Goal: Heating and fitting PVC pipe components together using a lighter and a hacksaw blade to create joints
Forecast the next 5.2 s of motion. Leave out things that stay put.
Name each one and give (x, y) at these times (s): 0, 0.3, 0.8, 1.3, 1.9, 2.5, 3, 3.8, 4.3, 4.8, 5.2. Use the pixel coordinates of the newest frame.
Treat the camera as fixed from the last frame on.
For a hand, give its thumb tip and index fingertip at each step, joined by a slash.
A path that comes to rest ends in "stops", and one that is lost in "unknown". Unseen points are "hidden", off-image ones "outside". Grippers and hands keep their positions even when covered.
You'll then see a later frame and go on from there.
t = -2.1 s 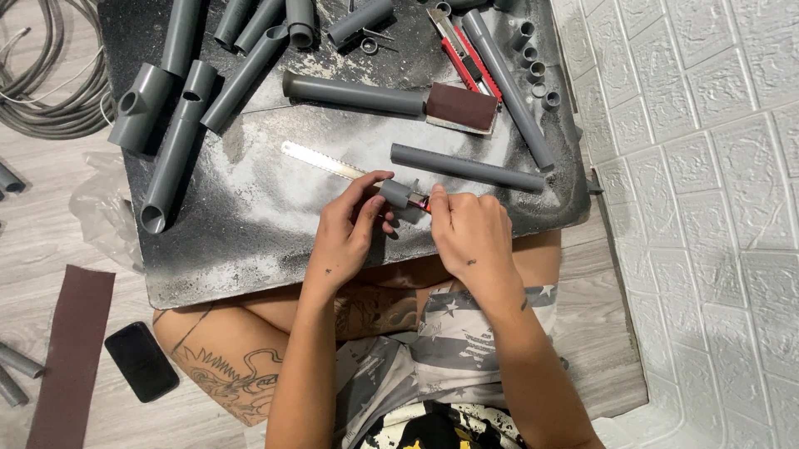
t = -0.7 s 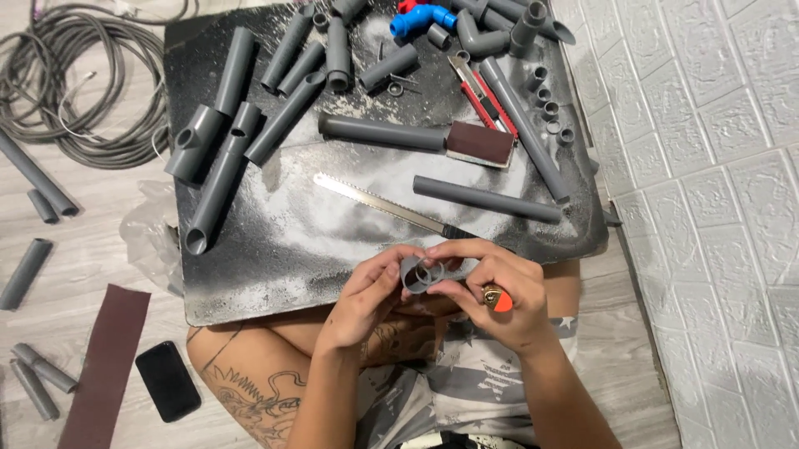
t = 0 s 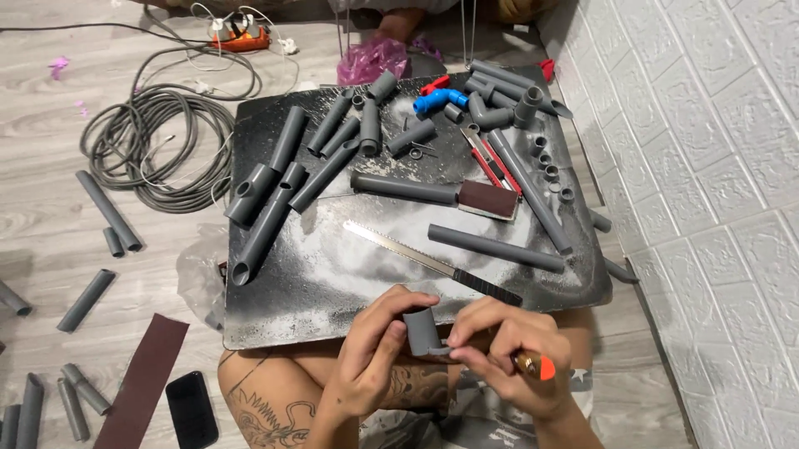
short gray PVC pipe piece with thin ring: (422, 332) (427, 354) (434, 374) (413, 364) (406, 359) (411, 340) (417, 319) (416, 324) (413, 322) (408, 312) (409, 317)
purple lighter with orange button: (532, 364) (553, 399) (558, 387) (518, 362) (510, 355) (501, 336) (502, 316) (504, 333) (501, 334) (487, 325) (482, 337)
left hand: (408, 322)/(437, 302) (409, 400)/(442, 327) (452, 420)/(450, 333) (410, 394)/(430, 328) (408, 390)/(421, 332) (416, 362)/(421, 318) (420, 337)/(429, 301) (422, 349)/(426, 301) (419, 346)/(425, 297) (408, 333)/(403, 279) (408, 342)/(413, 282)
right hand: (455, 362)/(509, 372) (461, 384)/(521, 397) (475, 402)/(525, 411) (451, 389)/(494, 393) (447, 381)/(482, 384) (447, 357)/(480, 365) (448, 334)/(480, 344) (450, 346)/(483, 362) (443, 346)/(479, 360) (436, 344)/(465, 350) (432, 352)/(461, 362)

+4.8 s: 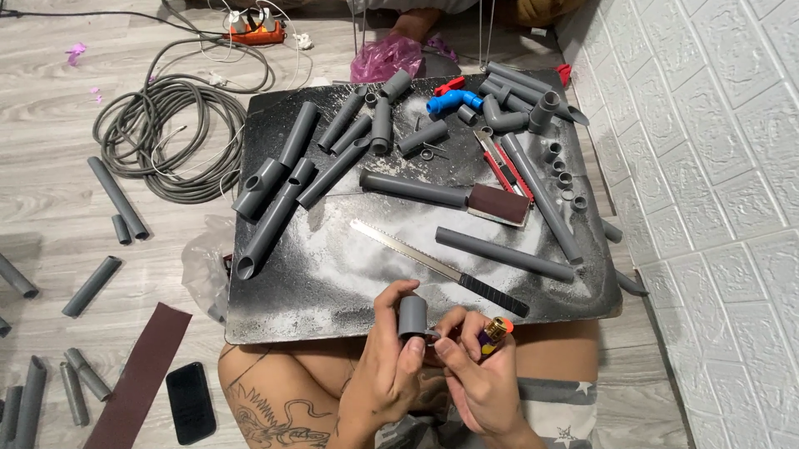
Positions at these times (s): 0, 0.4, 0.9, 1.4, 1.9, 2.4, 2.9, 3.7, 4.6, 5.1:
short gray PVC pipe piece with thin ring: (413, 317) (415, 321) (415, 323) (414, 327) (417, 326) (414, 320) (406, 305) (418, 289) stops
purple lighter with orange button: (493, 333) (489, 345) (490, 350) (495, 350) (493, 346) (489, 340) (470, 310) (460, 301) (453, 298) (453, 298)
left hand: (413, 338)/(410, 283) (413, 347)/(420, 286) (420, 347)/(416, 287) (422, 354)/(419, 296) (426, 351)/(426, 300) (429, 346)/(422, 295) (422, 327)/(401, 287) (433, 310)/(409, 277) stops
right hand: (441, 350)/(470, 357) (437, 358)/(466, 370) (440, 360)/(467, 375) (439, 362)/(473, 376) (443, 351)/(467, 369) (441, 342)/(465, 363) (478, 303)/(471, 334) (474, 287)/(470, 323) stops

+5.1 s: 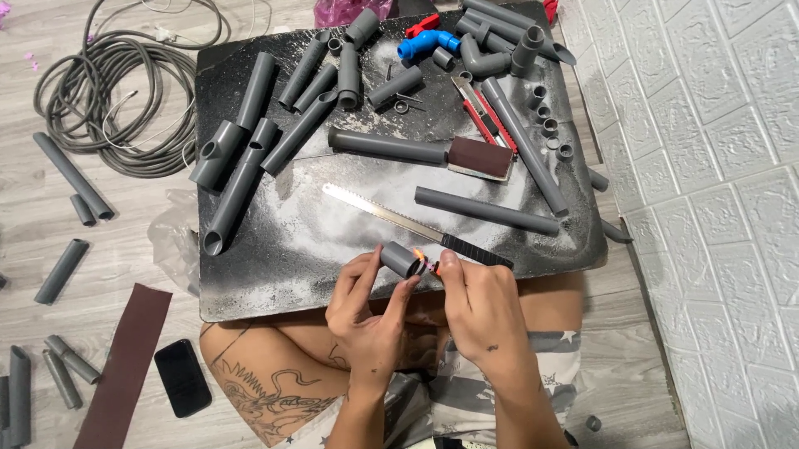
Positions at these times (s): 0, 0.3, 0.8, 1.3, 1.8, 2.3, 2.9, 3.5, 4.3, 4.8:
short gray PVC pipe piece with thin ring: (399, 259) (400, 259) (373, 250) stops
purple lighter with orange button: (434, 267) (434, 268) (501, 245) (511, 231) (476, 232) (466, 225) (466, 225) (466, 225) (475, 232) (444, 234)
left hand: (416, 281)/(386, 246) (415, 282)/(388, 245) (387, 270)/(331, 234) (375, 259)/(355, 235) (359, 247)/(351, 240) (187, 290)/(182, 296) (363, 261)/(347, 219) (321, 271)/(327, 258) (378, 254)/(364, 238) (386, 255)/(363, 237)
right hand: (449, 255)/(451, 298) (450, 255)/(449, 296) (521, 230)/(498, 280) (507, 235)/(509, 226) (464, 239)/(479, 236) (459, 262)/(456, 252) (380, 271)/(386, 257) (466, 234)/(454, 223) (473, 242)/(471, 218) (443, 229)/(483, 261)

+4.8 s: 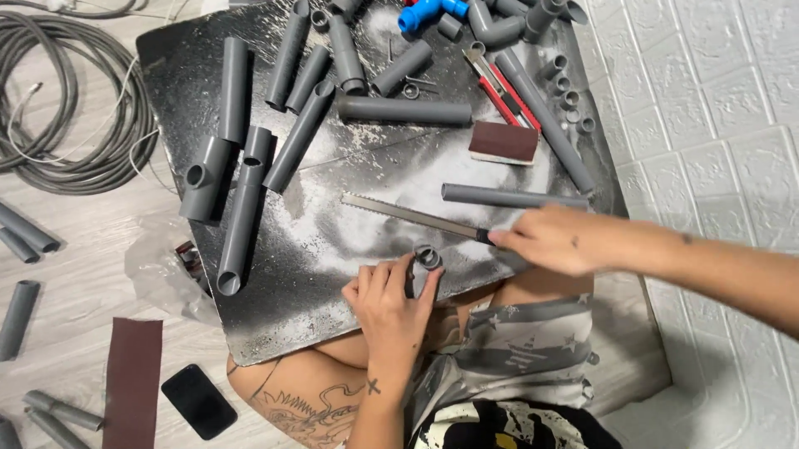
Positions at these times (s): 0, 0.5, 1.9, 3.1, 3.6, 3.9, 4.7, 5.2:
short gray PVC pipe piece with thin ring: (426, 259) (442, 257) stops
purple lighter with orange button: (494, 237) hidden hidden hidden hidden hidden (557, 277) (511, 320)
left hand: (437, 267)/(411, 252) (467, 340)/(479, 332) (451, 318)/(441, 322) (451, 315)/(442, 322) (453, 314)/(442, 320) (453, 314)/(443, 319) (447, 315)/(441, 313) (451, 319)/(445, 319)
right hand: (494, 233)/(541, 263) (461, 218)/(504, 217) (474, 250)/(486, 249) (464, 237)/(491, 240) (456, 234)/(486, 243) (458, 234)/(487, 243) (577, 277)/(578, 313) (520, 321)/(509, 336)

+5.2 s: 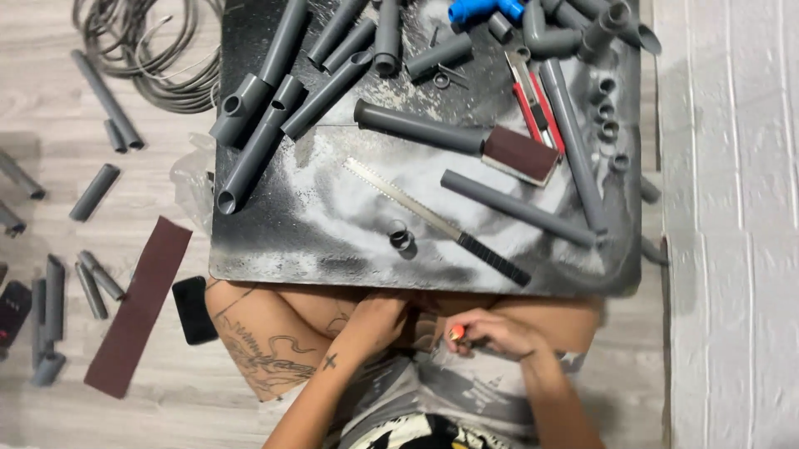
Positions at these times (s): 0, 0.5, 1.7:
purple lighter with orange button: (458, 333) (472, 334) (456, 251)
left hand: (404, 313)/(400, 312) (406, 324)/(408, 308) (398, 253)/(378, 240)
right hand: (466, 336)/(450, 348) (494, 338)/(478, 346) (439, 250)/(488, 293)

